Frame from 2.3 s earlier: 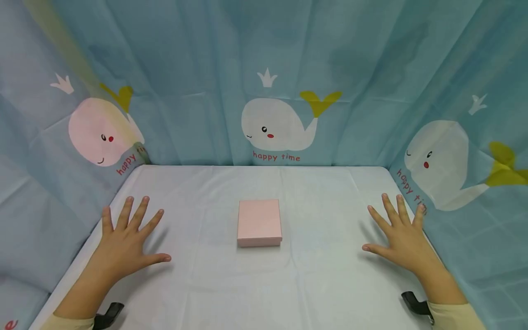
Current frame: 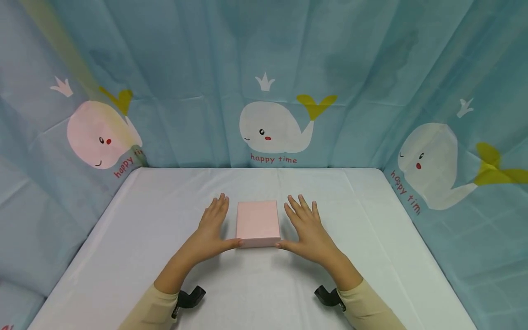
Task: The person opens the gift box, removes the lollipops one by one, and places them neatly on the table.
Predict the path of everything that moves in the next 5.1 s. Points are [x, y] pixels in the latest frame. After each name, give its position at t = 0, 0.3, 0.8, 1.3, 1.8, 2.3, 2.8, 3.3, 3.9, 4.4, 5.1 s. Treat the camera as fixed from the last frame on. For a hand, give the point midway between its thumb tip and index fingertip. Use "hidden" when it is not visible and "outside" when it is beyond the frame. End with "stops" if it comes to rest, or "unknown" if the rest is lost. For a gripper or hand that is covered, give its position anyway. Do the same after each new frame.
pink square box lid: [257, 221] [257, 221] [257, 221] [259, 222] [259, 221] [259, 219] [260, 216] [262, 210] [267, 205] [263, 201] [266, 194]
right hand: [275, 226] [272, 227] [271, 230] [269, 230] [270, 229] [270, 227] [271, 225] [274, 218] [280, 212] [281, 212] [284, 208]

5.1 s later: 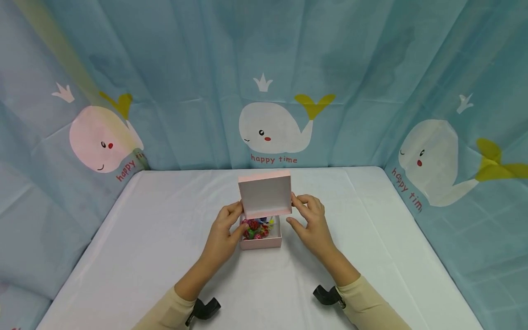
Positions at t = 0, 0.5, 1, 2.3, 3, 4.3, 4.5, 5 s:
pink square box lid: [266, 194] [265, 196] [264, 195] [244, 195] [215, 202] [180, 224] [181, 227] [183, 230]
left hand: [240, 213] [240, 214] [239, 212] [215, 218] [187, 218] [152, 237] [154, 240] [156, 243]
right hand: [284, 207] [283, 209] [282, 210] [261, 211] [230, 217] [191, 235] [191, 237] [192, 240]

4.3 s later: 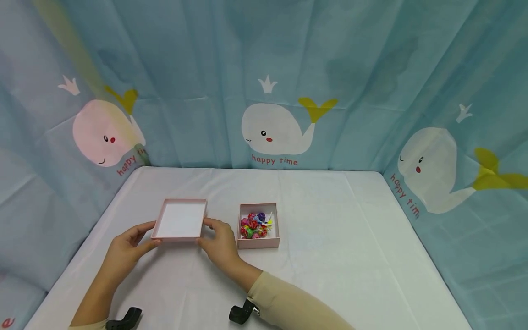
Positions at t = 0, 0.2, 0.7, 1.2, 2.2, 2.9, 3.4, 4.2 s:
left hand: [151, 233] [154, 236] [155, 239] [156, 241] [154, 240] [157, 229] [188, 226] [225, 224]
right hand: [191, 232] [191, 234] [192, 237] [193, 240] [190, 242] [195, 240] [211, 232] [241, 216]

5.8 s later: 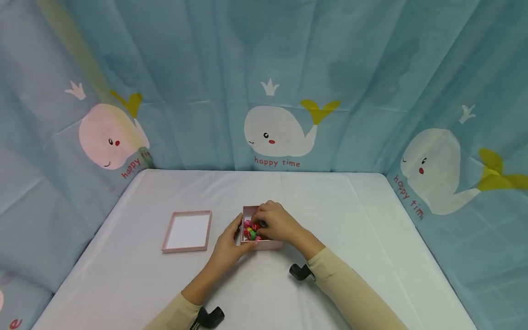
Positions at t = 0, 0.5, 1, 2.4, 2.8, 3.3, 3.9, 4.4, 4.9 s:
red lollipop: hidden [264, 213] [285, 207] [294, 215] stops
right hand: [248, 229] [256, 215] [278, 207] [288, 213] [288, 213] [288, 211] [278, 206] [263, 214] [245, 226]

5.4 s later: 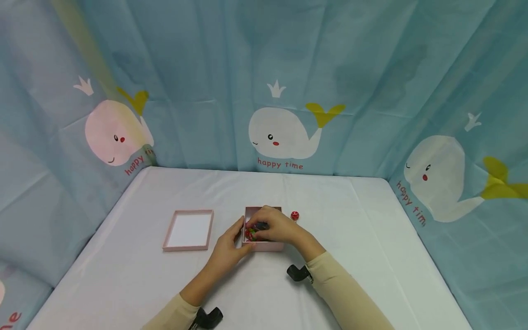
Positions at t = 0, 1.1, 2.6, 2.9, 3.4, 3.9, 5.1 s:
green lollipop: [253, 233] [254, 231] [307, 204] [309, 208] [310, 215] stops
right hand: [244, 234] [244, 232] [301, 202] [305, 206] [306, 213] [305, 215] [291, 199]

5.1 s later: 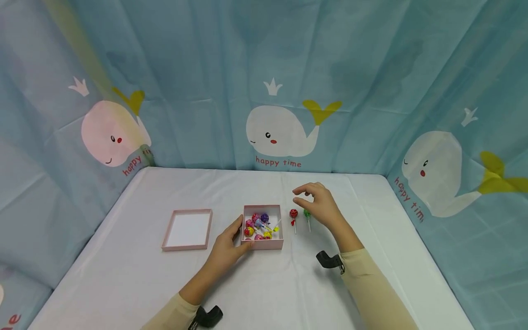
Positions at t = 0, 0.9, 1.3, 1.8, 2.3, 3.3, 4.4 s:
pink and lilac lollipop with yellow stick: [258, 223] hidden hidden hidden hidden [289, 203] [325, 206]
right hand: [289, 197] [250, 220] [248, 225] [250, 226] [249, 223] [283, 200] [320, 201]

